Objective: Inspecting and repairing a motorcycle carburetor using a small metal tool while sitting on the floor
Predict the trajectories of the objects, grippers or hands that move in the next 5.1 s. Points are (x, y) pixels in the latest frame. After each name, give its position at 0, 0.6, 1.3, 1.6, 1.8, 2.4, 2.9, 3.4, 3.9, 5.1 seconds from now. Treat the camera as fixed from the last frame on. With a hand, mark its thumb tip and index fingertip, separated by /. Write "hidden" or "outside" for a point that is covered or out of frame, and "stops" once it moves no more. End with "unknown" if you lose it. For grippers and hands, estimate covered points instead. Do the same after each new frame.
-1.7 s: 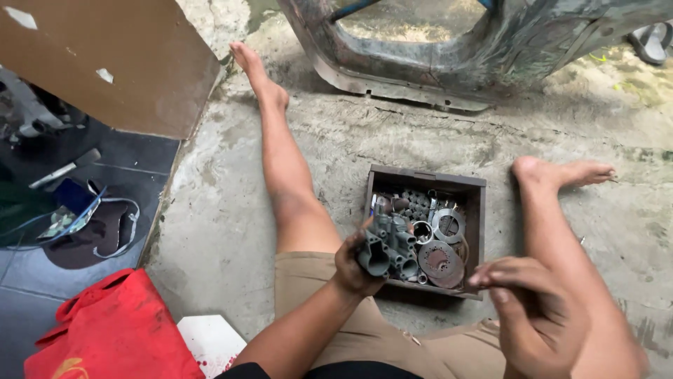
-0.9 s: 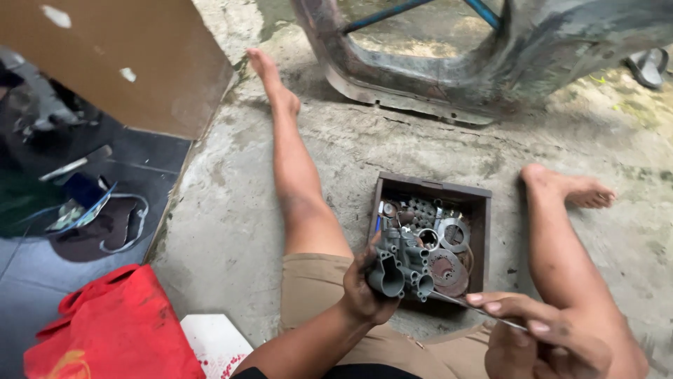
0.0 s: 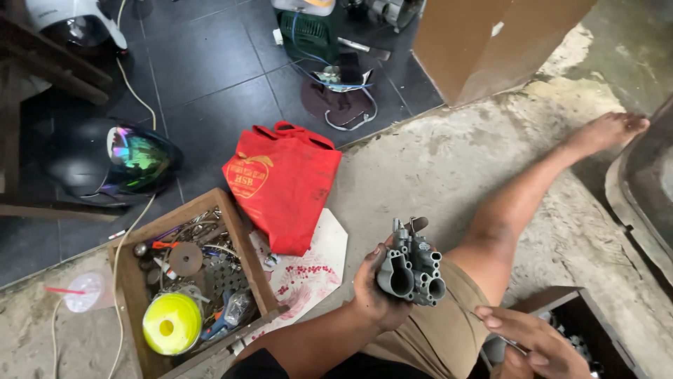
grey metal carburetor body: (411, 268) (397, 264) (421, 282) (475, 298) (561, 328) outside outside outside outside outside
thin metal needle file: (492, 331) (451, 314) (488, 355) (532, 376) outside outside outside outside outside outside
left hand: (381, 245)/(421, 221) (364, 246)/(408, 217) (391, 259)/(437, 235) (452, 271)/(496, 255) (543, 298)/(594, 289) outside outside outside outside outside
right hand: (513, 342)/(494, 324) (468, 345)/(469, 337) (507, 369)/(474, 342) outside/(532, 372) outside outside outside outside outside outside

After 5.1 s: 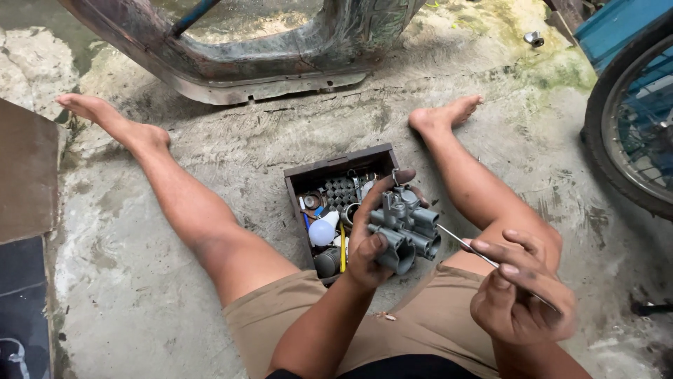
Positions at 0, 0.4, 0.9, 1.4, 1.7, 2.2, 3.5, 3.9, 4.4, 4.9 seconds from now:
grey metal carburetor body: (404, 226) (411, 228) (403, 223) (411, 228) (415, 229) (413, 232) (414, 240) (416, 242) (416, 239) (409, 239)
thin metal needle file: (494, 264) (502, 251) (523, 267) (497, 249) (496, 253) (495, 256) (501, 278) (495, 281) (486, 283) (481, 281)
left hand: (377, 244)/(410, 171) (397, 248)/(416, 170) (373, 207)/(411, 171) (393, 230)/(415, 174) (396, 227)/(423, 177) (394, 233)/(425, 179) (389, 245)/(431, 186) (394, 251)/(436, 189) (392, 247)/(435, 191) (381, 247)/(428, 193)
right hand: (471, 94)/(465, 95) (492, 129)/(498, 120) (537, 275)/(556, 277) (499, 246)/(512, 251) (497, 247)/(507, 249) (494, 257)/(502, 256) (504, 287)/(520, 279) (492, 282)/(508, 283) (484, 289)/(496, 287) (478, 278)/(492, 283)

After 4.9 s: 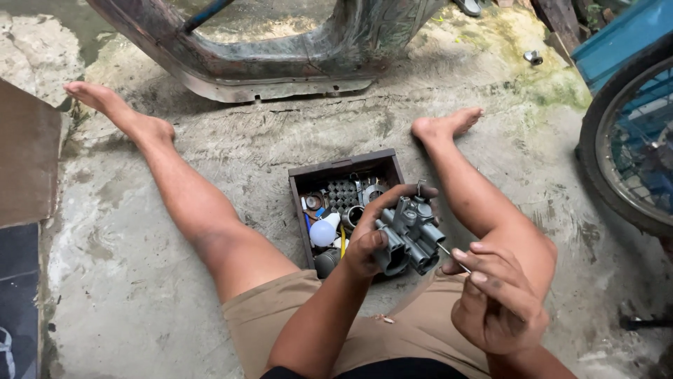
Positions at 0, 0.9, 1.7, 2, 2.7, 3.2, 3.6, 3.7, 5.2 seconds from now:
thin metal needle file: (476, 277) (480, 279) (476, 275) (479, 273) (470, 253) (468, 254) (463, 250) stops
left hand: (382, 240)/(428, 192) (381, 246)/(425, 190) (386, 247)/(429, 190) (384, 247)/(428, 193) (387, 254)/(425, 189) (390, 256)/(420, 192) (391, 266)/(421, 194) (394, 274)/(426, 198) (396, 274)/(415, 199)
right hand: (474, 275)/(487, 279) (485, 295)/(500, 289) (472, 282)/(481, 280) (478, 277)/(488, 273) (454, 247)/(464, 243) (453, 249)/(458, 247) (456, 250)/(461, 248) (458, 251)/(462, 249) (455, 252)/(458, 254)

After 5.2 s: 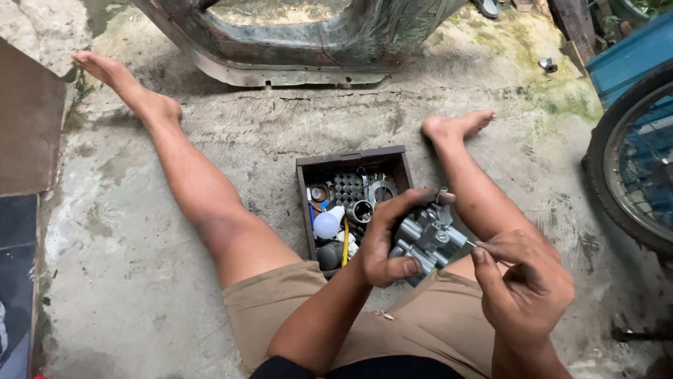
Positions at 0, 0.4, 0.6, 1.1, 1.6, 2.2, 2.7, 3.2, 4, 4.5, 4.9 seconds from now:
grey metal carburetor body: (429, 240) (422, 244) (422, 248) (422, 241) (422, 227) (398, 211) (388, 187) (372, 185) (368, 180) (381, 183) (388, 190)
thin metal needle file: (485, 249) (477, 250) (482, 243) (486, 246) (500, 242) (509, 251) (470, 257) (419, 238) (407, 251) (435, 242) (428, 245)
left hand: (416, 271)/(441, 196) (422, 282)/(437, 204) (424, 288)/(443, 209) (419, 278)/(435, 201) (408, 254)/(432, 183) (358, 210)/(407, 163) (339, 187)/(377, 144) (316, 181)/(364, 153) (319, 186)/(348, 141) (333, 187)/(366, 144) (335, 183)/(368, 161)
right hand: (476, 253)/(480, 255) (468, 256)/(472, 262) (472, 245)/(478, 255) (476, 244)/(472, 250) (487, 241)/(492, 245) (518, 260)/(527, 259) (479, 266)/(480, 264) (429, 240)/(428, 249) (412, 264)/(411, 256) (447, 253)/(440, 248) (440, 258)/(437, 253)

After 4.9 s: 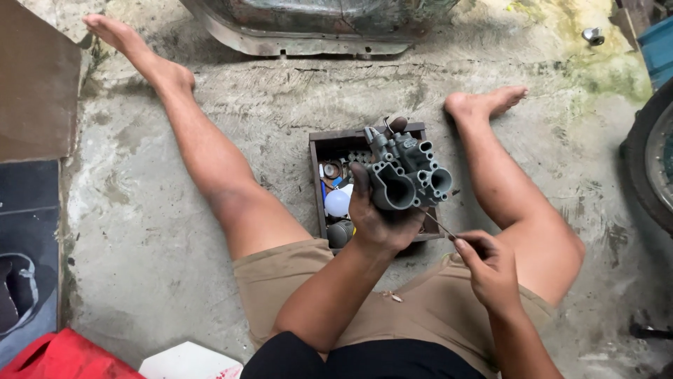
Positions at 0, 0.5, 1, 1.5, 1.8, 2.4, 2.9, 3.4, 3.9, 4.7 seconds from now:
grey metal carburetor body: (408, 171) (398, 187) (403, 195) (403, 182) (406, 187) (414, 184) (418, 181) (420, 182) (421, 182) (414, 178)
thin metal needle file: (445, 230) (509, 235) (559, 319) (491, 291) (492, 278) (475, 259) (487, 252) (497, 262) (486, 259) (485, 255)
left hand: (351, 161)/(388, 138) (347, 170)/(416, 130) (356, 179)/(428, 141) (347, 165)/(418, 127) (362, 174)/(427, 131) (367, 165)/(427, 131) (371, 162)/(430, 136) (373, 161)/(430, 136) (375, 162)/(430, 136) (367, 158)/(427, 134)
right hand: (457, 243)/(453, 238) (517, 263)/(509, 251) (546, 319)/(542, 302) (528, 321)/(533, 314) (517, 295)/(524, 292) (459, 249)/(466, 247) (467, 246)/(486, 245) (483, 254)/(502, 256) (471, 253)/(488, 254) (469, 246)/(486, 249)

